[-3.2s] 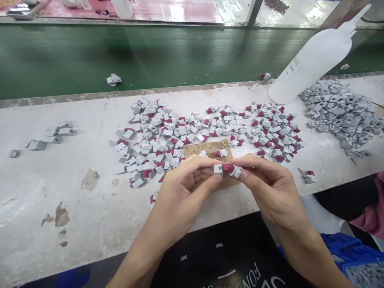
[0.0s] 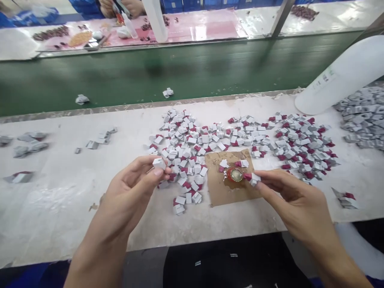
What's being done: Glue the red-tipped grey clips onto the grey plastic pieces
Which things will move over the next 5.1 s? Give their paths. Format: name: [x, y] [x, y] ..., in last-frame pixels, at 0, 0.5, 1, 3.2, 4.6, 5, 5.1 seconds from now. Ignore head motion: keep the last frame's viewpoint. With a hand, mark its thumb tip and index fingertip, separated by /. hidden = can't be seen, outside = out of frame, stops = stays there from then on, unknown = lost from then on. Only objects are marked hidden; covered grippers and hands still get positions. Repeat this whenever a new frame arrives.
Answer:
red-tipped grey clip: [252, 178] [248, 177] [265, 174] [193, 82] stops
grey plastic piece: [159, 164] [204, 171] [247, 172] [189, 84] stops
red-tipped grey clip: hidden hidden hidden [254, 141] [259, 176] [243, 175] [245, 176]
grey plastic piece: hidden hidden hidden [88, 129] hidden [177, 175] [194, 175]
left hand: [167, 165]/[163, 161] [208, 176]/[202, 168] [251, 175]/[247, 171] [110, 132]/[114, 131] unknown
right hand: [256, 182]/[253, 176] [252, 181]/[245, 176] [265, 177]/[258, 166] [249, 145]/[248, 144] [266, 180]/[258, 173] [253, 180]/[242, 176] [255, 180]/[245, 175]

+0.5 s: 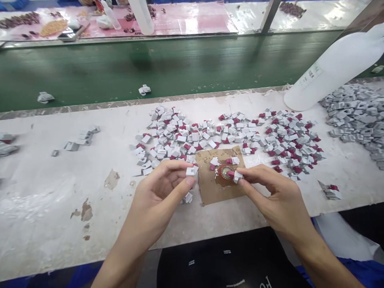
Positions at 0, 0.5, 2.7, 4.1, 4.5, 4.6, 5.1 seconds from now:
red-tipped grey clip: [235, 175] [251, 172] [175, 77] stops
grey plastic piece: [192, 171] [232, 171] [171, 79] stops
red-tipped grey clip: hidden hidden [237, 135] [249, 173] [233, 173] [235, 174] [255, 168]
grey plastic piece: hidden hidden [88, 138] hidden [157, 178] [179, 176] [224, 168]
left hand: [195, 176]/[190, 168] [239, 173]/[235, 170] [90, 132]/[94, 131] unknown
right hand: [241, 179]/[235, 174] [253, 174]/[246, 163] [237, 143]/[238, 141] [255, 177]/[247, 170] [243, 178]/[231, 175] [244, 178]/[234, 173] [256, 168]/[252, 163]

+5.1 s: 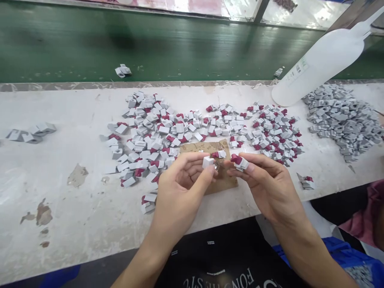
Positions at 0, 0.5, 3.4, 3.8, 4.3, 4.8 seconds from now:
red-tipped grey clip: [239, 162] [233, 167] outside stops
grey plastic piece: [209, 162] [221, 165] outside stops
red-tipped grey clip: hidden hidden [242, 185] [213, 194] [216, 189] [215, 184]
grey plastic piece: hidden hidden [164, 221] [186, 218] [186, 216] [187, 215]
left hand: [218, 164]/[215, 159] [226, 168]/[229, 160] [162, 226]/[157, 219] [184, 222]/[189, 216] [182, 219]/[193, 210] [184, 217]/[191, 211]
right hand: [241, 162]/[237, 157] [237, 169]/[238, 161] [244, 181]/[240, 175] [230, 178]/[224, 172] [230, 176]/[227, 167] [226, 174]/[220, 168]

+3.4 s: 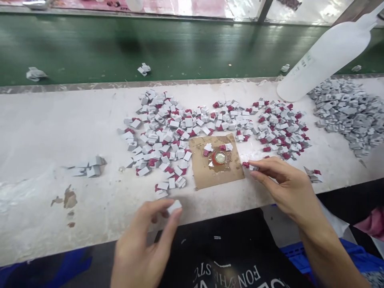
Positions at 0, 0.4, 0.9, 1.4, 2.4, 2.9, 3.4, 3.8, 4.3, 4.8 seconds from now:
red-tipped grey clip: [249, 166] [227, 166] [229, 164] [225, 162] [245, 156] [196, 99] [169, 71] [155, 67] [70, 42] [70, 42]
grey plastic piece: [175, 207] [196, 202] [195, 201] [197, 201] [231, 155] [190, 96] [165, 71] [148, 68] [77, 57] [77, 57]
red-tipped grey clip: hidden hidden hidden hidden hidden hidden hidden [223, 72] [223, 191] [256, 180]
left hand: [173, 211]/[168, 204] [193, 207]/[199, 201] [191, 205]/[201, 196] [193, 203]/[200, 198] [236, 159]/[235, 154] [193, 99]/[192, 101] [171, 65]/[165, 64] [172, 70]/[173, 59] [219, 180]/[225, 182] [92, 176]/[85, 179]
right hand: [249, 170]/[246, 165] [236, 166]/[231, 159] [237, 165]/[233, 156] [233, 163]/[226, 157] [242, 157]/[240, 149] [228, 98]/[221, 88] [218, 66]/[216, 70] [222, 83]/[224, 81] [222, 191]/[219, 177] [255, 181]/[256, 170]

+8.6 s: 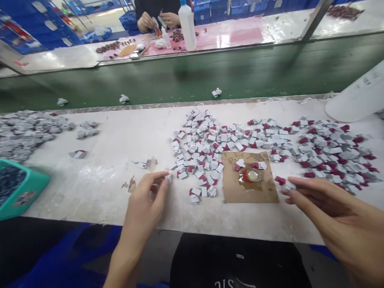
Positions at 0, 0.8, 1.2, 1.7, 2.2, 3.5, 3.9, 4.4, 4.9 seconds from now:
red-tipped grey clip: [284, 184] [266, 177] [278, 179] [283, 176] [245, 89] [149, 93] stops
grey plastic piece: [169, 178] [198, 176] [263, 175] [271, 174] [242, 91] [146, 95] stops
red-tipped grey clip: hidden hidden hidden hidden hidden hidden [275, 181] [264, 177] [268, 175]
grey plastic piece: hidden hidden hidden hidden hidden [140, 164] [149, 175] [167, 192] hidden
left hand: [169, 178]/[169, 175] [201, 179]/[194, 175] [267, 179]/[266, 176] [269, 181]/[273, 180] [247, 85]/[242, 94] [152, 165]/[147, 158] [159, 174]/[151, 171] [168, 194]/[166, 187] unknown
right hand: [286, 189]/[286, 180] [270, 181]/[263, 177] [277, 184]/[275, 174] [271, 185]/[268, 177] [300, 86]/[300, 78] unknown

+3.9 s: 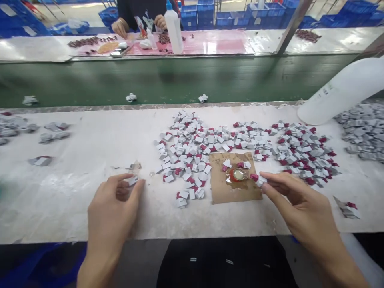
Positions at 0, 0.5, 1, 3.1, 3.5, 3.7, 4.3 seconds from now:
red-tipped grey clip: [258, 179] [249, 176] [252, 174] [222, 91] stops
grey plastic piece: [131, 181] [151, 198] hidden [218, 93] stops
red-tipped grey clip: hidden hidden hidden hidden [270, 178] [263, 176] [247, 174]
grey plastic piece: hidden hidden hidden hidden [125, 168] [130, 169] [158, 176]
left hand: [143, 180]/[134, 177] [153, 201]/[151, 194] unknown
right hand: [263, 184]/[258, 175] [254, 180]/[246, 174] [256, 178]/[251, 170] unknown

